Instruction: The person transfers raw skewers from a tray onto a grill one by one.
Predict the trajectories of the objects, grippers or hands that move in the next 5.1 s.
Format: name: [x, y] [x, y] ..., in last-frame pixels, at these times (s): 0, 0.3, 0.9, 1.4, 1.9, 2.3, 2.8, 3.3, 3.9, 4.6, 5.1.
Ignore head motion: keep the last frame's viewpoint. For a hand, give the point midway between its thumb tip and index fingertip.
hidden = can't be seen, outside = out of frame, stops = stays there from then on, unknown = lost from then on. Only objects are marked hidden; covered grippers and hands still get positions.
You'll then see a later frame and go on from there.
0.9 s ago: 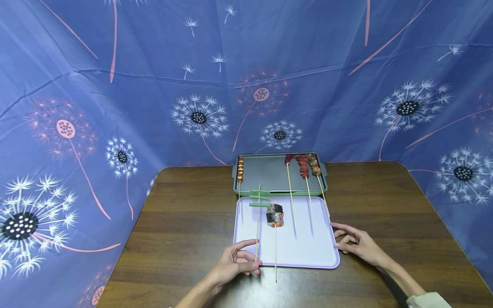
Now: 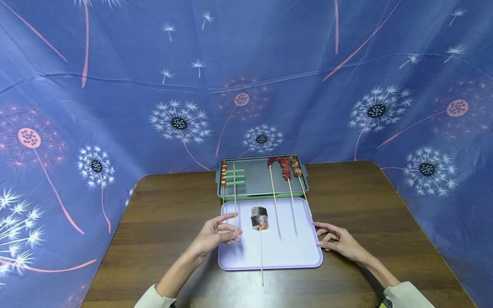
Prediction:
left hand: [243, 226] [241, 215] [242, 207] [245, 205] [243, 208] [244, 223] [257, 260] [262, 270] [269, 271] [272, 267] [268, 271]

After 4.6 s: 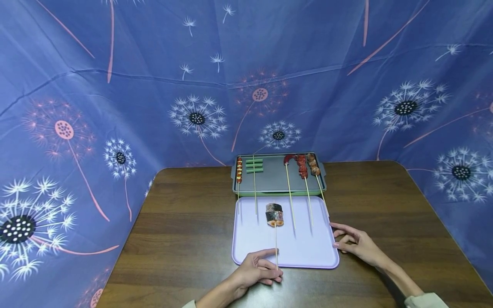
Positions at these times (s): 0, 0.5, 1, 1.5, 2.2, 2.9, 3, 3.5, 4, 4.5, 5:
fish chunk skewer: [275, 218] [272, 221] [275, 218] [275, 212] [275, 198] [273, 181] [272, 178] [274, 171] stops
left hand: [286, 265] [281, 269] [282, 270] [283, 266] [283, 247] [281, 221] [281, 218] [282, 206] stops

